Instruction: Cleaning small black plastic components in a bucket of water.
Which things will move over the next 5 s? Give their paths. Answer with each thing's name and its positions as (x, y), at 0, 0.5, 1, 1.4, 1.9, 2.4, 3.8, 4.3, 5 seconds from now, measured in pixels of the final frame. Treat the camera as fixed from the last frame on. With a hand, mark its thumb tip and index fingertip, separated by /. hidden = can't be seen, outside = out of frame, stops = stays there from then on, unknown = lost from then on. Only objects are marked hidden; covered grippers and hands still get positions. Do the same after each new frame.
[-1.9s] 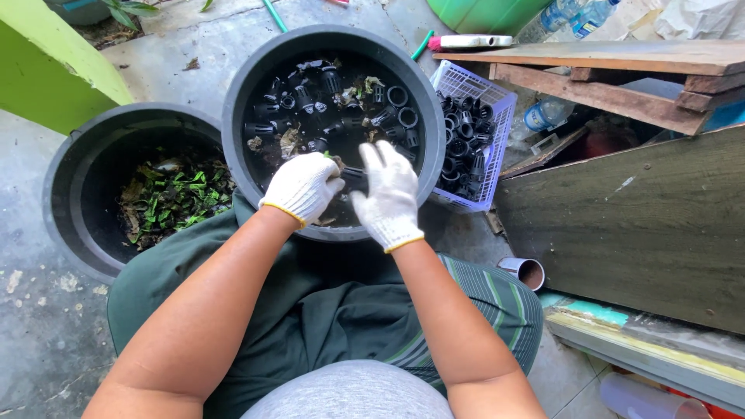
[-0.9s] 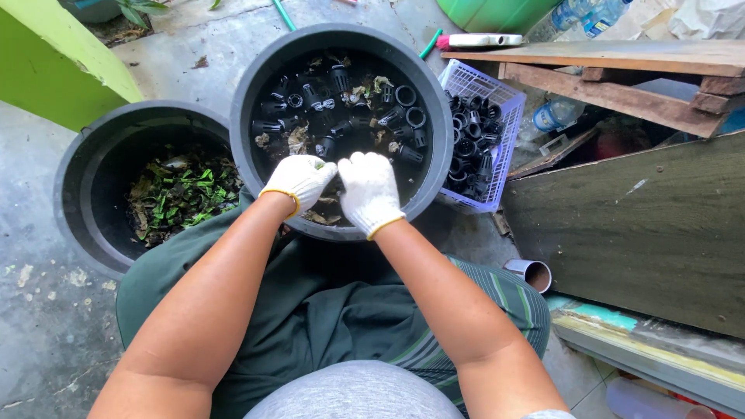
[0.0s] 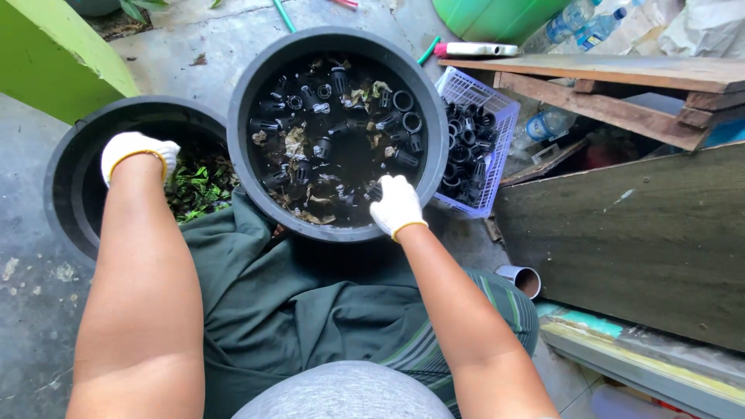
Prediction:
black plastic net pot: (374, 192) (367, 189) (356, 183) (349, 181) (364, 180) (363, 179) (367, 165) (362, 179) (359, 186)
left hand: (168, 153)/(158, 151) (262, 145)/(241, 127) (358, 180)/(354, 172) (341, 173)/(331, 183) (218, 164)/(212, 140) (306, 151)/(313, 130) (359, 162)/(352, 149) (358, 173)/(362, 173) (359, 178)/(362, 165)
right hand: (375, 201)/(385, 187) (375, 200)/(374, 198) (354, 193)/(353, 168) (349, 194)/(349, 169) (361, 191)/(369, 167) (357, 190)/(368, 163) (377, 173)/(372, 171) (370, 171)/(360, 162) (369, 168)/(365, 157)

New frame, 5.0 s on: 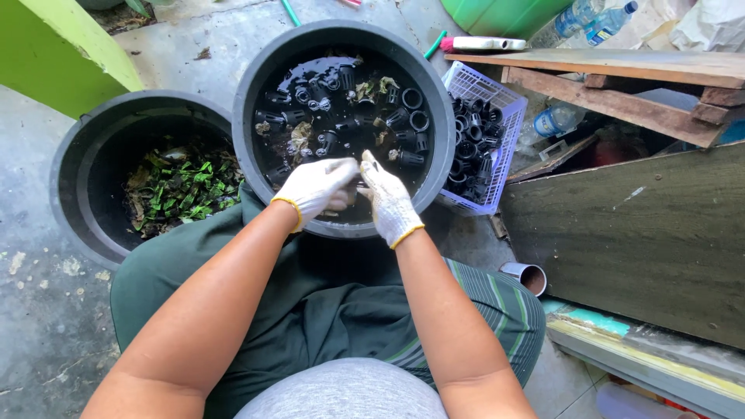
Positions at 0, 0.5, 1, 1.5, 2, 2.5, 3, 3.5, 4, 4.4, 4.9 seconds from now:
black plastic net pot: (355, 183) (353, 172) (359, 176) (363, 176) (363, 182) (360, 181) (373, 177) (387, 169) (360, 174) (359, 170) (360, 168)
left hand: (356, 175)/(359, 161) (355, 176)/(360, 155) (373, 190)/(364, 157) (357, 166)/(354, 152) (358, 164)/(361, 166) (348, 160)/(350, 163) (336, 166)/(336, 156) (330, 142)/(327, 129) (346, 155)/(351, 157) (366, 172)/(355, 146) (364, 179)/(357, 150)
right hand: (366, 164)/(361, 153) (361, 170)/(356, 157) (378, 161)/(362, 161) (380, 162)/(363, 167) (376, 163)/(358, 165) (376, 165)/(359, 167) (373, 170)/(374, 169) (396, 166)/(393, 171) (378, 175)/(373, 176) stops

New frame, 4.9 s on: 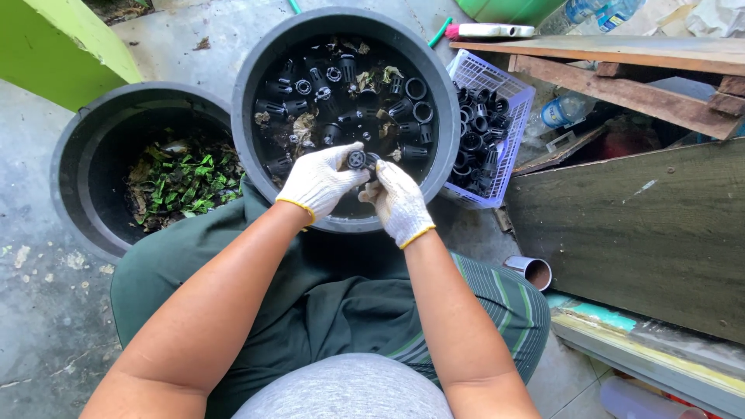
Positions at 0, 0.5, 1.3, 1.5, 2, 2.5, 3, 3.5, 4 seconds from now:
black plastic net pot: (362, 162) (364, 168) (375, 169) (388, 182) (380, 158) (376, 161) (404, 165) (498, 127) hidden
left hand: (366, 174)/(358, 144) (356, 160)/(355, 150) (327, 140)/(320, 146) (327, 141)/(321, 144) (342, 147)/(339, 138) (340, 147)/(337, 148) (339, 143)/(337, 128) (319, 130)/(314, 116) (288, 112)/(284, 99)
right hand: (383, 164)/(376, 166) (383, 166)/(373, 166) (377, 172)/(372, 177) (385, 189)/(394, 187) (391, 170)/(393, 168) (385, 175)/(380, 175) (412, 181)/(417, 175) (499, 134)/(494, 146) (358, 187)/(370, 191)

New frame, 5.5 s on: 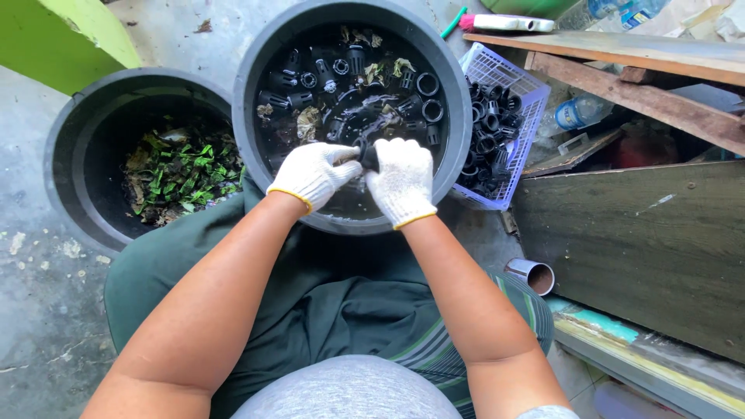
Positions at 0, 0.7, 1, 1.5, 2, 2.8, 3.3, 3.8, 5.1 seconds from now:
black plastic net pot: (369, 157) (375, 151) (367, 164) (374, 158) (362, 172) (361, 168) (375, 175) hidden (428, 160)
left hand: (360, 168)/(356, 150) (356, 152)/(335, 128) (358, 153)/(360, 140) (359, 153)/(365, 142) (370, 176)/(373, 159) (367, 170)/(370, 162) (378, 189)/(374, 153) (389, 197)/(394, 178) (347, 150)/(344, 121)
right hand: (367, 167)/(378, 157) (364, 166)/(369, 163) (355, 192)/(362, 174) (381, 156)/(373, 139) (377, 153)/(366, 157) (378, 156)/(367, 153) (391, 154)/(376, 153) (394, 158)/(376, 170) (436, 162)/(437, 164)

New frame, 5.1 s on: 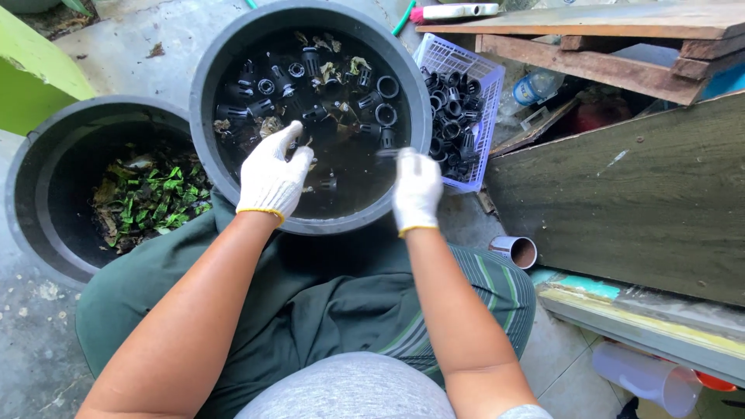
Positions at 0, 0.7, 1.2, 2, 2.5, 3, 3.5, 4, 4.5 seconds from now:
black plastic net pot: (385, 114) (385, 114) (385, 114) (330, 152) (327, 167) (328, 173) (330, 172) (343, 179) (325, 167)
left hand: (306, 153)/(300, 125) (288, 138)/(277, 115) (295, 141)/(285, 115) (316, 145)/(329, 164) (322, 160)/(331, 156) (320, 157)/(329, 167) (325, 159)/(330, 153) (342, 171)/(345, 164) (321, 160)/(331, 158)
right hand: (397, 154)/(399, 156) (417, 132)/(428, 126) (378, 146)/(385, 136) (346, 156)/(342, 146) (332, 154)/(325, 147) (335, 157)/(329, 144) (339, 160)/(332, 150) (349, 152)/(330, 159) (327, 175)/(322, 160)

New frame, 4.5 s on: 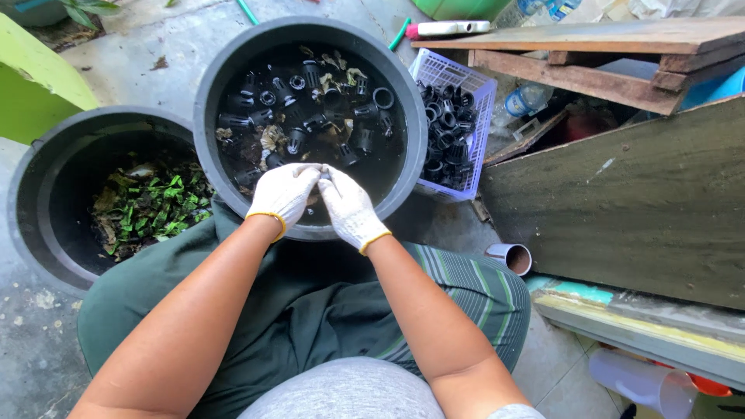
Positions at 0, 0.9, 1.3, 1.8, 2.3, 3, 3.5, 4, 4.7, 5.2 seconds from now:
black plastic net pot: (322, 178) (369, 163) (475, 119) hidden hidden hidden hidden hidden hidden hidden
black plastic net pot: (320, 193) (320, 193) (320, 193) (324, 186) (328, 179) (320, 175) (314, 178) (289, 174) (327, 172) (351, 168)
brown root clump: hidden hidden hidden hidden hidden hidden (304, 178) (277, 162) (133, 133) (168, 187)
left hand: (319, 171)/(329, 170) (298, 170)/(295, 151) (281, 148)/(274, 134) (264, 140)/(257, 127) (288, 162)/(288, 145) (311, 189)/(306, 182) (303, 180)/(304, 179) (266, 157)/(276, 147) (130, 132)/(130, 132) (152, 178)/(115, 193)
right hand: (325, 186)/(320, 172) (368, 169)/(373, 166) (465, 112)/(470, 119) (318, 191)/(344, 199) (331, 185)/(341, 188) (330, 183)/(340, 177) (315, 184)/(316, 169) (293, 183)/(294, 162) (323, 182)/(330, 156) (341, 179)/(356, 147)

